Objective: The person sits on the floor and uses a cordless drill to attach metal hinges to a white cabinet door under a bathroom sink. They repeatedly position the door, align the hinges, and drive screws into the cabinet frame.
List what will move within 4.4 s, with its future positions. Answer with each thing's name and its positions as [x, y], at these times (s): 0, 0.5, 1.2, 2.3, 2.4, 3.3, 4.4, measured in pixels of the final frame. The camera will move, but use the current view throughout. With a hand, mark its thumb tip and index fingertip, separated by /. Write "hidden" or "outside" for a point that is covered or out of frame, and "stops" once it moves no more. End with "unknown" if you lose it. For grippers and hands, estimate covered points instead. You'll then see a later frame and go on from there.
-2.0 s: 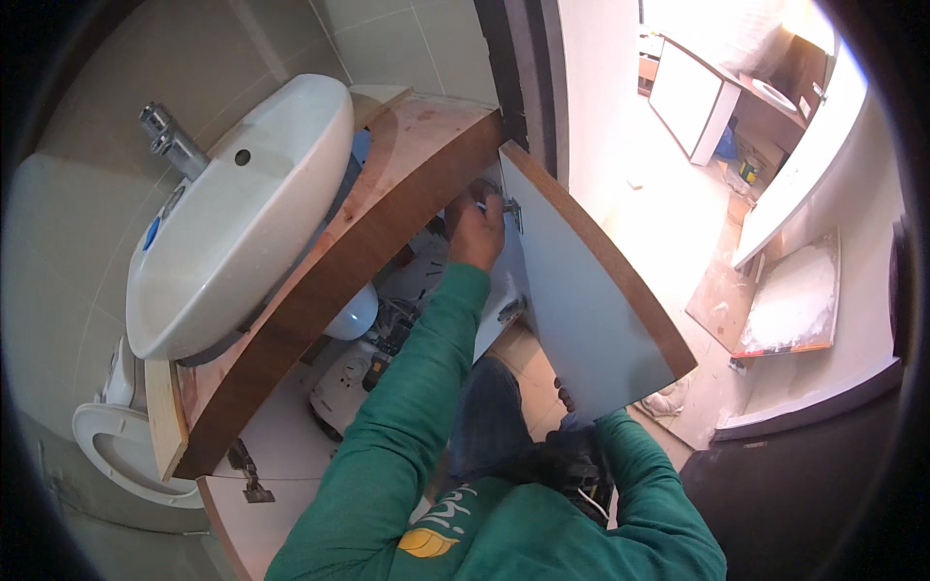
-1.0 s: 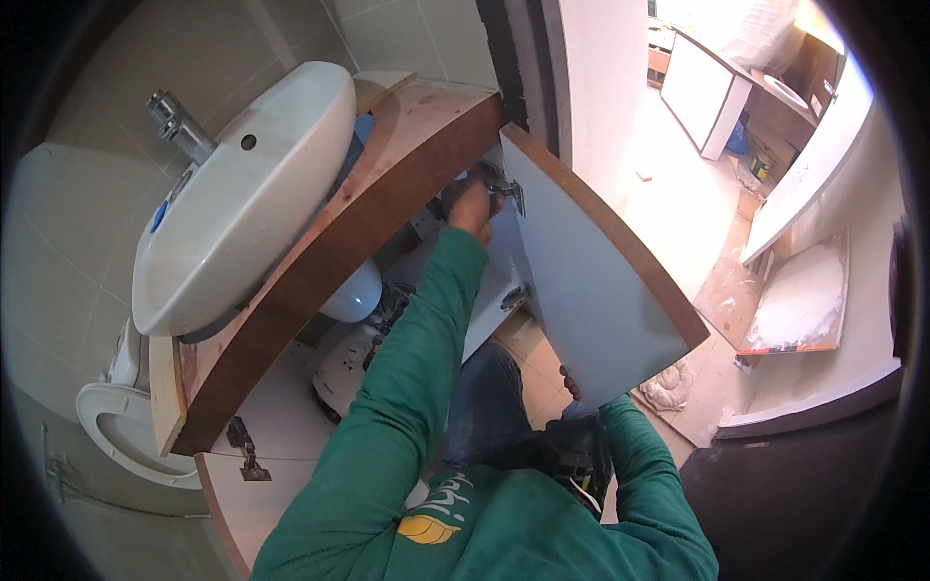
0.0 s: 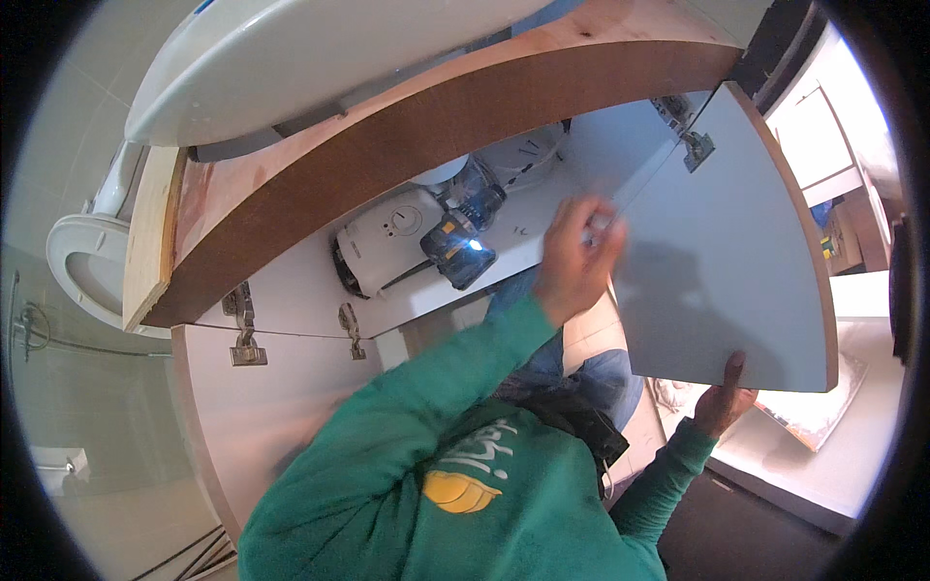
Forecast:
gray and yellow cordless drill: [462, 232] [458, 224] [500, 225] [558, 173] [556, 171] [552, 180] [559, 165]
left hand: [614, 226]/[602, 208] [470, 258]/[441, 241] [516, 236]/[516, 223] [574, 175]/[578, 166] [574, 168]/[579, 164] [564, 141]/[570, 150] [579, 160]/[567, 164]

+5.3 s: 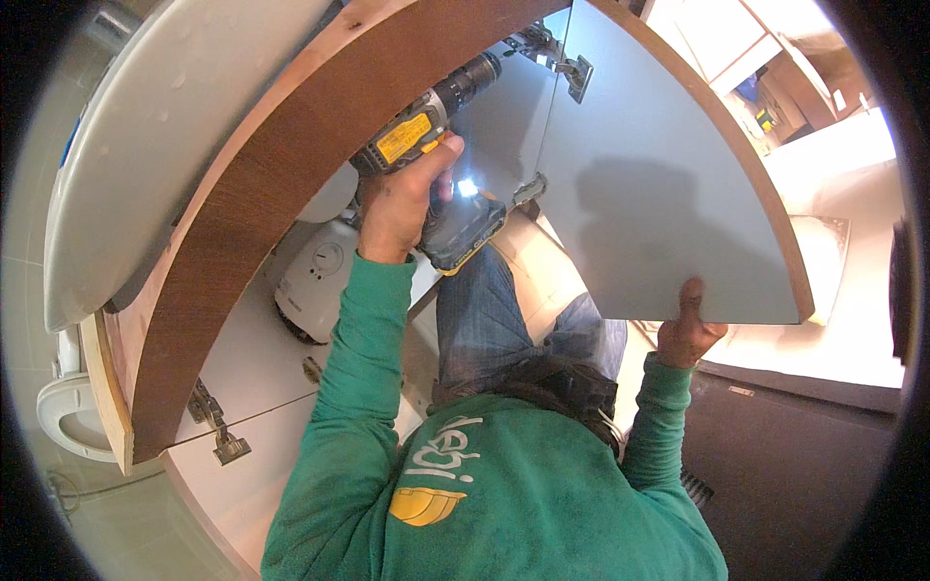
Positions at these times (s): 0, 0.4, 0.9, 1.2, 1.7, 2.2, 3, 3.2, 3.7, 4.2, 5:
gray and yellow cordless drill: [429, 157] [433, 153] [425, 152] [422, 160] [426, 164] [426, 160] [423, 158] [426, 156] [425, 162] [429, 173] [437, 174]
left hand: [458, 144]/[453, 147] [457, 143]/[455, 148] [451, 140]/[446, 141] [427, 124]/[434, 128] [434, 130]/[432, 129] [432, 133]/[430, 134] [435, 138]/[437, 129] [433, 141]/[435, 134] [445, 146]/[444, 129] [446, 152]/[447, 151] [465, 147]/[460, 148]

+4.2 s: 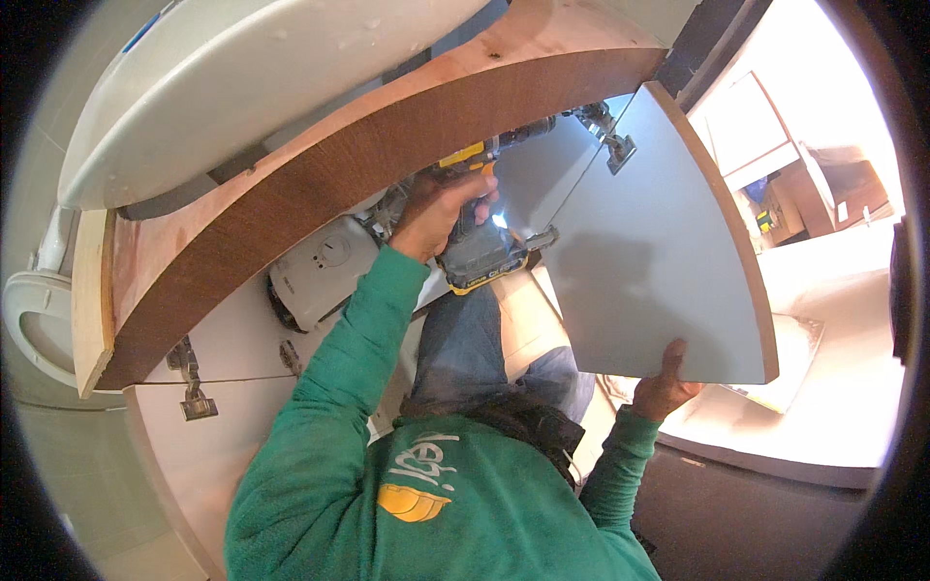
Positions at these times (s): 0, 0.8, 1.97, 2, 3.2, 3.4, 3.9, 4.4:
gray and yellow cordless drill: [472, 196] [481, 199] [462, 205] [464, 206] [482, 193] [480, 193] [417, 216] [418, 250]
left hand: [495, 182]/[493, 181] [514, 182]/[506, 183] [496, 155]/[488, 156] [495, 155]/[487, 156] [514, 181]/[501, 178] [509, 184]/[501, 188] [442, 221]/[435, 214] [433, 253]/[427, 241]
right hand: [680, 342]/[682, 335] [680, 339]/[679, 334] [683, 344]/[679, 335] [685, 343]/[680, 335] [699, 339]/[688, 339] [699, 340]/[689, 337] [692, 349]/[682, 339] [688, 362]/[670, 352]

